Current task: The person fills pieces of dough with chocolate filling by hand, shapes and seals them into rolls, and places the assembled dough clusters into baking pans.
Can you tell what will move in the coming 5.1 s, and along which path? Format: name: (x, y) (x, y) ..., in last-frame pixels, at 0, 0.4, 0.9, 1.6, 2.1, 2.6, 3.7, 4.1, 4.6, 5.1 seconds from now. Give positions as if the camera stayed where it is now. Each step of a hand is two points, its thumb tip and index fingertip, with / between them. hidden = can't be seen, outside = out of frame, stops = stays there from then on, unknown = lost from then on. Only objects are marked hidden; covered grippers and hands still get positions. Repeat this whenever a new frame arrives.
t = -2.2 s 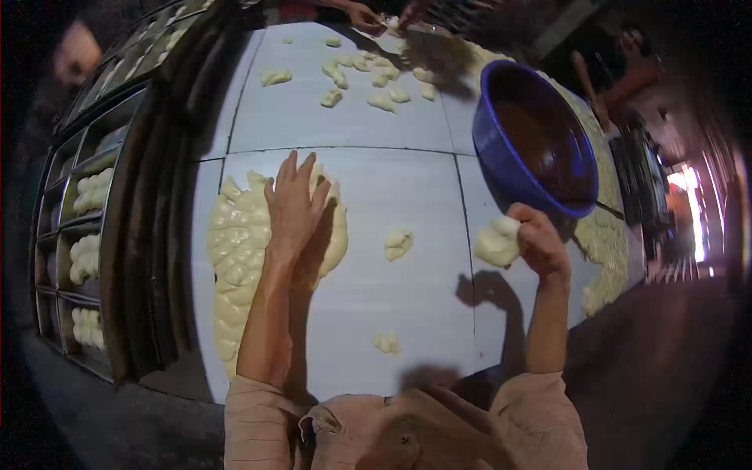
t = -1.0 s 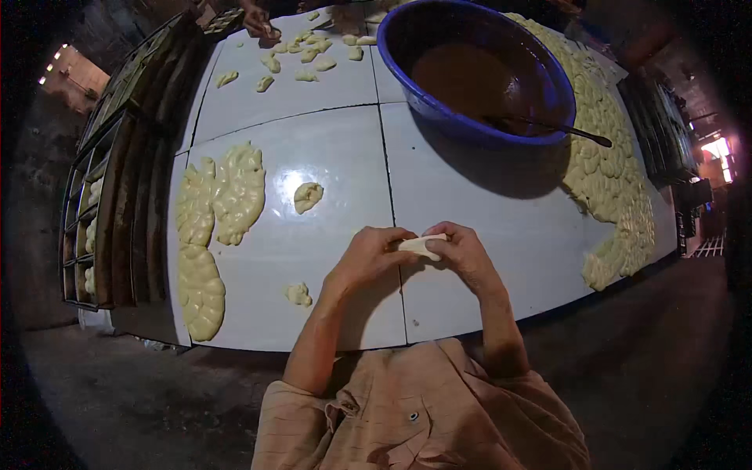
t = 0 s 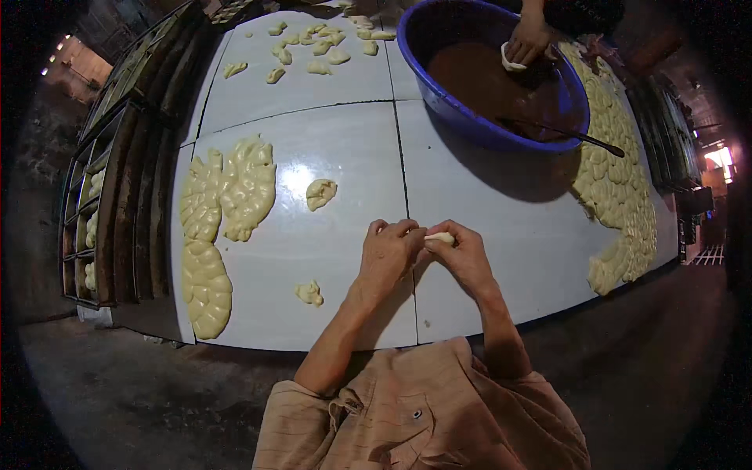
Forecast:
pale dough piece (first roll): (437, 239) (489, 250) (461, 233) (504, 129) (487, 128) (473, 166) (419, 198) (408, 216) (381, 200) (381, 200)
left hand: (426, 252)/(424, 234) (424, 257)/(418, 221) (450, 236)/(445, 227) (491, 220)/(466, 166) (451, 218)/(446, 200) (446, 165)/(465, 166) (409, 198)/(413, 186) (397, 205)/(403, 202) (353, 225)/(337, 202) (394, 248)/(388, 238)
right hand: (428, 241)/(428, 236) (485, 249)/(475, 234) (462, 229)/(461, 220) (516, 117)/(507, 113) (480, 121)/(484, 127) (486, 138)/(476, 138) (414, 207)/(421, 190) (400, 200)/(412, 199) (401, 220)/(402, 191) (414, 233)/(408, 225)

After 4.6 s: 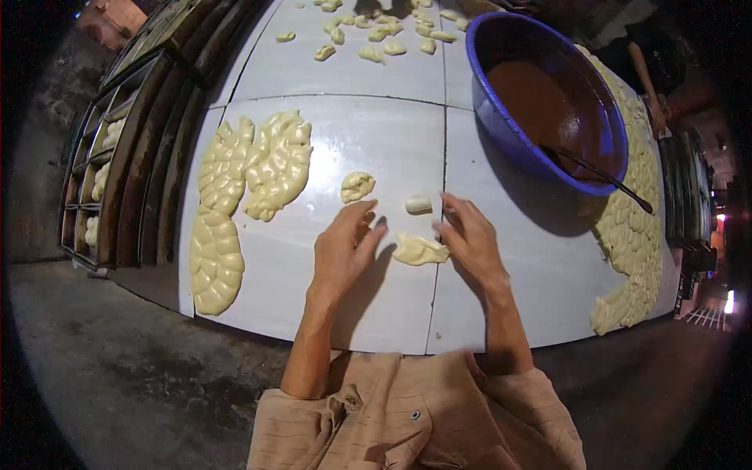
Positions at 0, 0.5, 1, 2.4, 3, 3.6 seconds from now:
pale dough piece (second roll): (421, 250) (441, 253) (424, 259) (469, 244) (557, 121) (551, 135)
left hand: (386, 226)/(373, 198) (423, 257)/(418, 245) (414, 261)/(405, 214) (457, 261)/(422, 196) (464, 234)/(458, 199) (486, 195)/(488, 187)
right hand: (435, 229)/(441, 200) (446, 245)/(440, 236) (422, 255)/(417, 246) (446, 250)/(456, 224) (546, 120)/(541, 120) (546, 120)/(538, 124)

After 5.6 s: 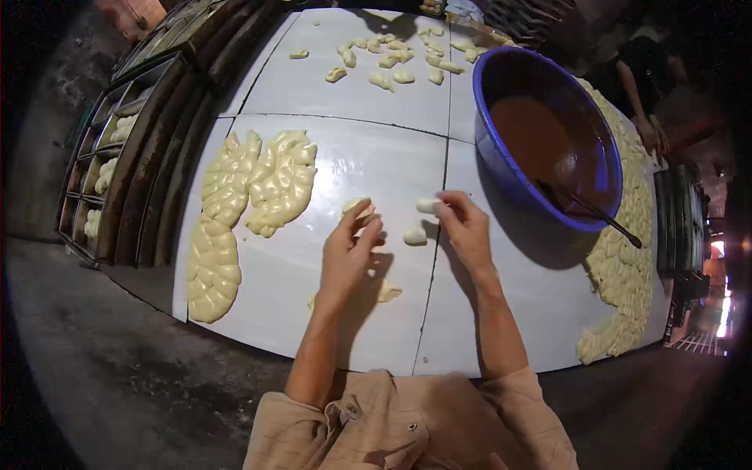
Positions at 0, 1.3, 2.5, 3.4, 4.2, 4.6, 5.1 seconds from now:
pale dough piece (second roll): (428, 206) hidden hidden (415, 237) stops
lumpy folded dough piece: (357, 209) (363, 212) (381, 249) (444, 262) (442, 258) (533, 193) (527, 186)
left hand: (377, 218)/(368, 197) (356, 258)/(333, 232) (362, 248)/(365, 241) (340, 321)/(304, 272) (439, 290)/(403, 199) (463, 267)/(456, 226) (440, 257)/(438, 240)
right hand: (436, 211)/(435, 205) (362, 205)/(369, 196) (372, 245)/(375, 242) (459, 247)/(435, 243) (432, 267)/(439, 243) (543, 181)/(537, 173) (522, 173)/(516, 175)

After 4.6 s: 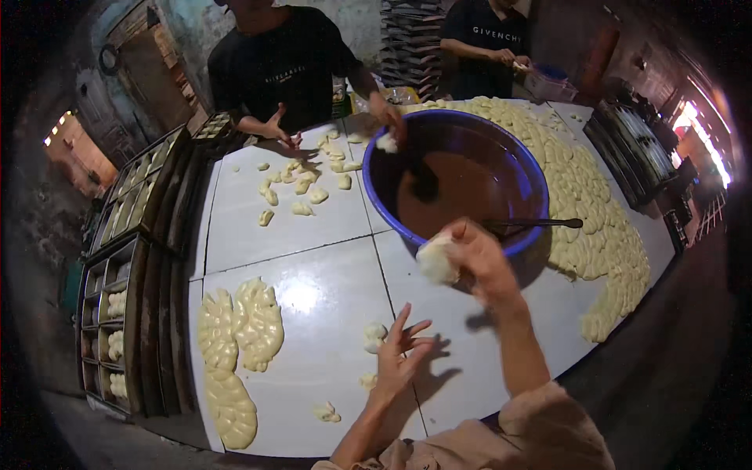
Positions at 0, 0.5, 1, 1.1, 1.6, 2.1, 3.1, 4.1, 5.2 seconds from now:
lumpy folded dough piece: (438, 260) (454, 238) (418, 278) (404, 289) (377, 301) (388, 311) (396, 334) (364, 342) (364, 342)
small dough scrap: (369, 381) (369, 381) (369, 381) (369, 381) (369, 381) (369, 381) (369, 381) (368, 378) (340, 410)
left hand: (421, 338)/(404, 308) (400, 339)/(395, 324) (395, 279)/(417, 274) (381, 288)/(396, 283) (373, 299)/(373, 291) (383, 313)/(385, 304) (384, 348)/(381, 314) (345, 362)/(311, 322) (331, 412)/(328, 406)
right hand: (442, 244)/(438, 239) (444, 231)/(442, 234) (423, 247)/(416, 249) (411, 271)/(404, 267) (387, 305)/(382, 295) (394, 315)/(390, 302) (401, 337)/(400, 322) (378, 384)/(364, 363) (340, 419)/(334, 400)

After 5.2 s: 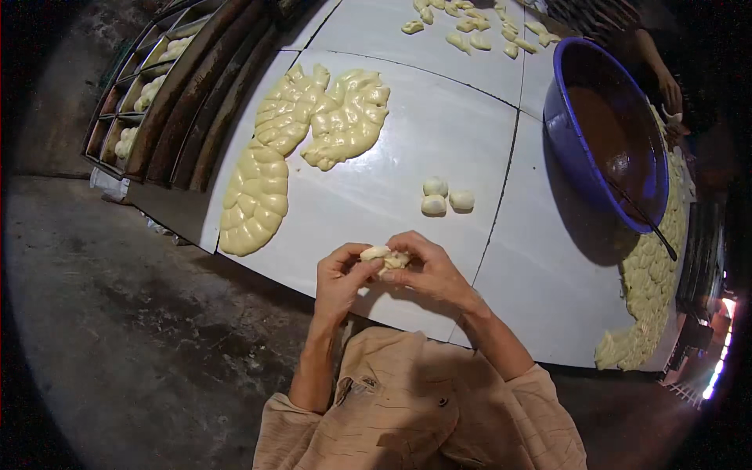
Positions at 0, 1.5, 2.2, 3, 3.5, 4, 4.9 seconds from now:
small dough scrap: (394, 261) (437, 260) (464, 247) (487, 245) (534, 250) (583, 171) (506, 186)
small ragged dough lump: (375, 255) (393, 258) (380, 261) stops
left hand: (377, 258)/(375, 249) (401, 262)/(403, 236) (387, 263)/(352, 214) (458, 239)/(416, 188) (529, 253)/(498, 188) (503, 244)/(502, 220) (487, 177)/(493, 177)
right hand: (386, 271)/(386, 246) (429, 260)/(426, 259) (460, 239)/(461, 229) (476, 247)/(475, 229) (545, 237)/(534, 230) (577, 162)/(578, 164) (508, 203)/(515, 174)

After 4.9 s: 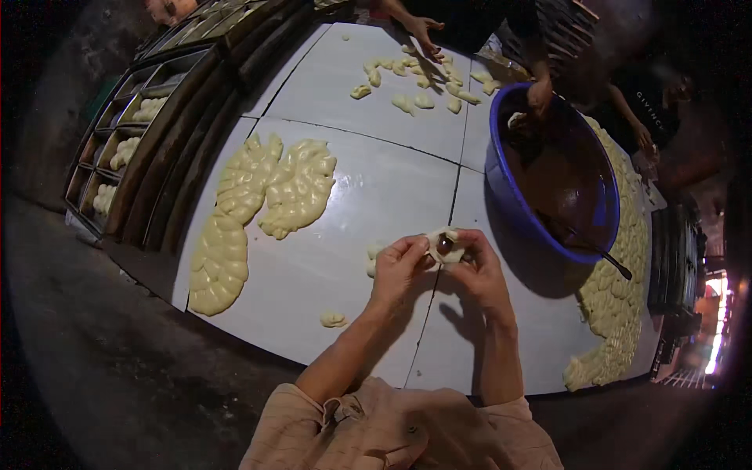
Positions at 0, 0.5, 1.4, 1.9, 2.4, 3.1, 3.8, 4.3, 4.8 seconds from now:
pale dough piece (first roll): (374, 269) (374, 269) (374, 269) (380, 269) (386, 267) (384, 290) (380, 285) stops
pale dough piece (second roll): (376, 251) (376, 251) (376, 251) (384, 251) (387, 254) (389, 274) (396, 276) stops
lumpy folded dough piece: (405, 261) (405, 261) (405, 261) (405, 260) (404, 268) (401, 289) (391, 295) stops
small dough scrap: (444, 246) (432, 250) (415, 280) (400, 244) (401, 254) (400, 275) (402, 286) stops
left hand: (427, 238)/(434, 237) (431, 241)/(431, 233) (412, 272)/(420, 270) (383, 279)/(371, 227) (387, 274)/(386, 247) (389, 300)/(384, 255) (388, 291)/(395, 253) (538, 365)/(539, 346) (562, 365)/(568, 349)
right hand: (447, 261)/(452, 233) (436, 250)/(437, 241) (424, 270)/(428, 264) (413, 241)/(410, 230) (401, 276)/(400, 252) (397, 294)/(402, 257) (490, 366)/(495, 361) (577, 363)/(576, 360) (578, 396)/(574, 396)

